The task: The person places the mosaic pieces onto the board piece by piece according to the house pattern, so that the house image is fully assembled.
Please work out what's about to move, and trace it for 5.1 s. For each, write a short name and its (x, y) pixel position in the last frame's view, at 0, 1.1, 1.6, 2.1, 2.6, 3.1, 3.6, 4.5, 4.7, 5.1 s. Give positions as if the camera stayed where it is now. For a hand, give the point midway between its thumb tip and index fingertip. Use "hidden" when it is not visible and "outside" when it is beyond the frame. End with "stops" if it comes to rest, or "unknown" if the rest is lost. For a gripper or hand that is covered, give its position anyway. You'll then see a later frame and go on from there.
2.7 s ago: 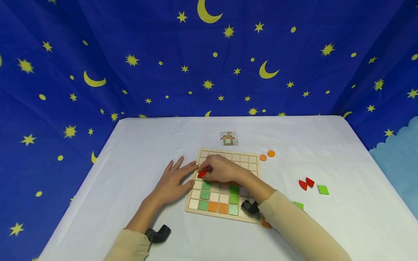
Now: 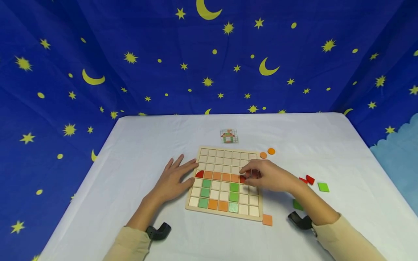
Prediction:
green square tile: (297, 205) (297, 205) (297, 205) (297, 205) (298, 203) (295, 198) (293, 197) (277, 187) (271, 183) (264, 174)
right hand: (241, 179) (263, 196) (281, 196) (293, 203) (297, 205) (294, 199) (291, 198) (275, 187) (270, 183) (263, 175)

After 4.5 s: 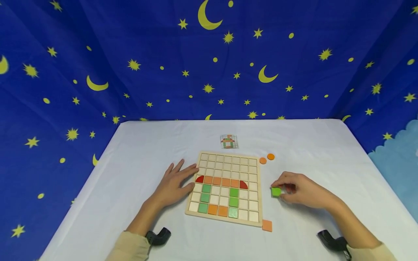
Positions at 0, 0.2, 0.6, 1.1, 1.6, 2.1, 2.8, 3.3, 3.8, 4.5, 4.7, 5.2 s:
green square tile: (276, 192) (270, 188) (263, 179) (259, 177) (254, 175) (249, 173) (239, 170) (233, 168) (226, 167) (220, 171) stops
right hand: (274, 192) (270, 188) (263, 181) (258, 178) (254, 176) (248, 172) (238, 170) (232, 168) (224, 167) (217, 172) stops

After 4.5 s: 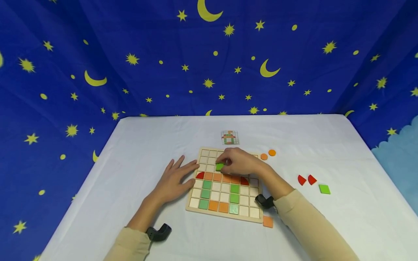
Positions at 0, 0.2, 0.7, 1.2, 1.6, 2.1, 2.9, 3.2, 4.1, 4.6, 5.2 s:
right hand: (217, 168) (216, 169) (216, 170) (220, 163) (234, 160) (255, 167) (292, 175) (303, 177) (321, 189) stops

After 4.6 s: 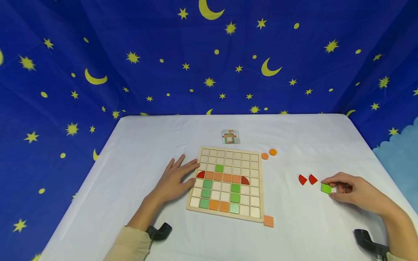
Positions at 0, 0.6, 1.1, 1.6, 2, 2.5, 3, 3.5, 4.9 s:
green square tile: (326, 188) (324, 187) (311, 183) (298, 180) (296, 178) (290, 176) (285, 173) (280, 172) (258, 167)
right hand: (324, 188) (323, 186) (309, 183) (296, 180) (292, 180) (289, 177) (285, 174) (279, 172) (256, 168)

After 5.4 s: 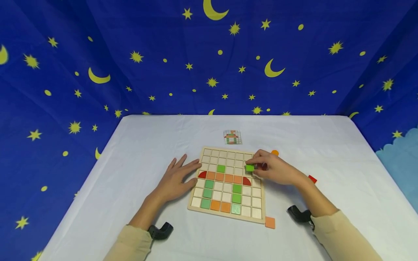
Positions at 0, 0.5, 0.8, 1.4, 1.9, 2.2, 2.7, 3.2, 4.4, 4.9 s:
green square tile: (250, 168) (241, 165) (237, 166) (230, 168) stops
right hand: (248, 168) (240, 166) (235, 166) (228, 169) (228, 169) (228, 169) (241, 168) (267, 169) (300, 180) (295, 180)

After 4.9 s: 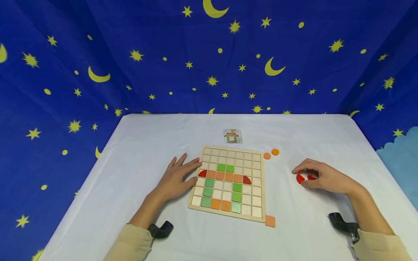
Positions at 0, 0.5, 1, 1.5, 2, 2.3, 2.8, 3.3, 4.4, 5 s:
red quarter-circle tile: (300, 178) (300, 178) (298, 176) (293, 173) (284, 169) (279, 170) (276, 172) (272, 172) (258, 171) (250, 169)
right hand: (295, 179) (297, 178) (295, 178) (290, 175) (282, 171) (277, 173) (274, 175) (269, 174) (255, 172) (246, 170)

